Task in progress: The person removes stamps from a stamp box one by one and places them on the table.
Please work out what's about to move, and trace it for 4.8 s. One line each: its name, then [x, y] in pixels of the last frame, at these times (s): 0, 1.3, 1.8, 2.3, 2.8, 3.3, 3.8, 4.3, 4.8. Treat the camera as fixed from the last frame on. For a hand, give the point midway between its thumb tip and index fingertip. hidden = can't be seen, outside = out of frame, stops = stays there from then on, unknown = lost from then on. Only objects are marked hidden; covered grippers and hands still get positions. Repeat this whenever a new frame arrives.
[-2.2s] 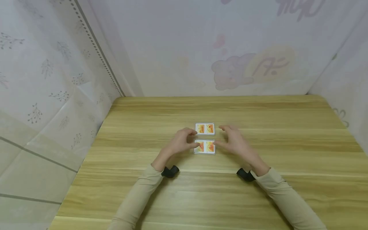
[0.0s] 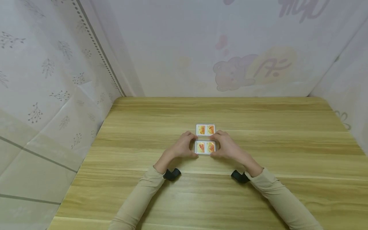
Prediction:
clear plastic box lid: [206, 147] [220, 147] [228, 147] [235, 146] [241, 145] [248, 145] [253, 148] [258, 148] [263, 148]
right hand: [206, 148] [222, 146] [228, 146] [234, 146] [241, 146] [248, 146] [252, 148] [258, 150] [263, 149]

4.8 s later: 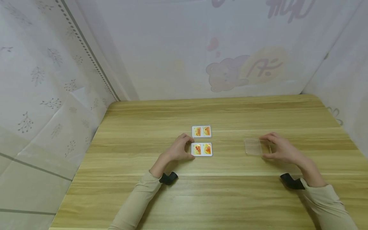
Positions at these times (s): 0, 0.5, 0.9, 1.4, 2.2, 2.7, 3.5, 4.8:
right hand: [258, 149] [260, 148] [261, 149] [260, 149] [259, 148] [250, 146] [233, 144] [216, 145]

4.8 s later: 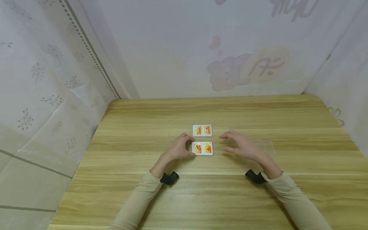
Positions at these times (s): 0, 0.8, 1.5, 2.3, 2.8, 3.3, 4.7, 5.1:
right hand: [217, 144] [207, 143] [205, 145] [205, 147] [205, 147] [205, 147] [207, 143] [211, 143]

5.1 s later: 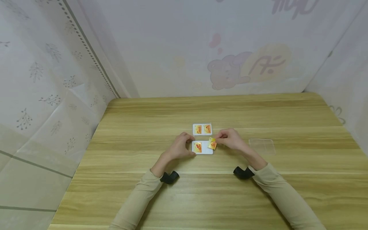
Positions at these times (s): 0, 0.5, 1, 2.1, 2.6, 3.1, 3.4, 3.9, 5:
yellow and red stamp: [212, 144] [219, 144] [228, 143] [236, 145] stops
right hand: [211, 142] [217, 141] [226, 140] [235, 143] [236, 144] [237, 144] [236, 144] [233, 141] [213, 137]

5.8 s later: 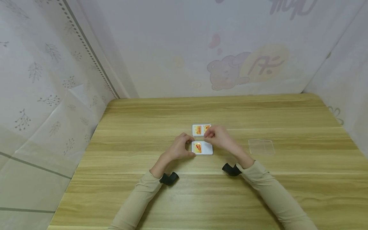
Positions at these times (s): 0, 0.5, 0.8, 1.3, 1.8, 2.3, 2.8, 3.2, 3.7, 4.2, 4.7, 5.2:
yellow and red stamp: [197, 148] [197, 148] [197, 148] [198, 148] [198, 148] [198, 148] [198, 148] [199, 147] [203, 146] [209, 144] [215, 145] [220, 146]
right hand: [201, 140] [196, 144] [195, 145] [194, 146] [194, 145] [194, 145] [195, 144] [196, 143] [200, 141] [206, 140] [212, 141] [217, 142]

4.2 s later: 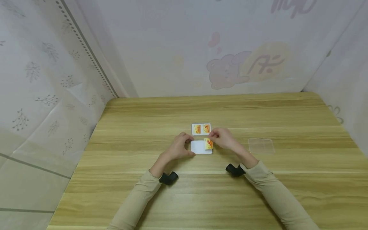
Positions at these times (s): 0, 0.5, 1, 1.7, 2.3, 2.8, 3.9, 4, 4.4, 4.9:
yellow and red stamp: [209, 144] [215, 145] [220, 146] stops
left hand: [190, 148] [190, 148] [190, 148] [190, 149] [190, 147] [201, 140] [245, 144] [248, 145] stops
right hand: [206, 139] [211, 140] [217, 141] [218, 142] [220, 140] [231, 136] [259, 143] [261, 144] [263, 146] [264, 147]

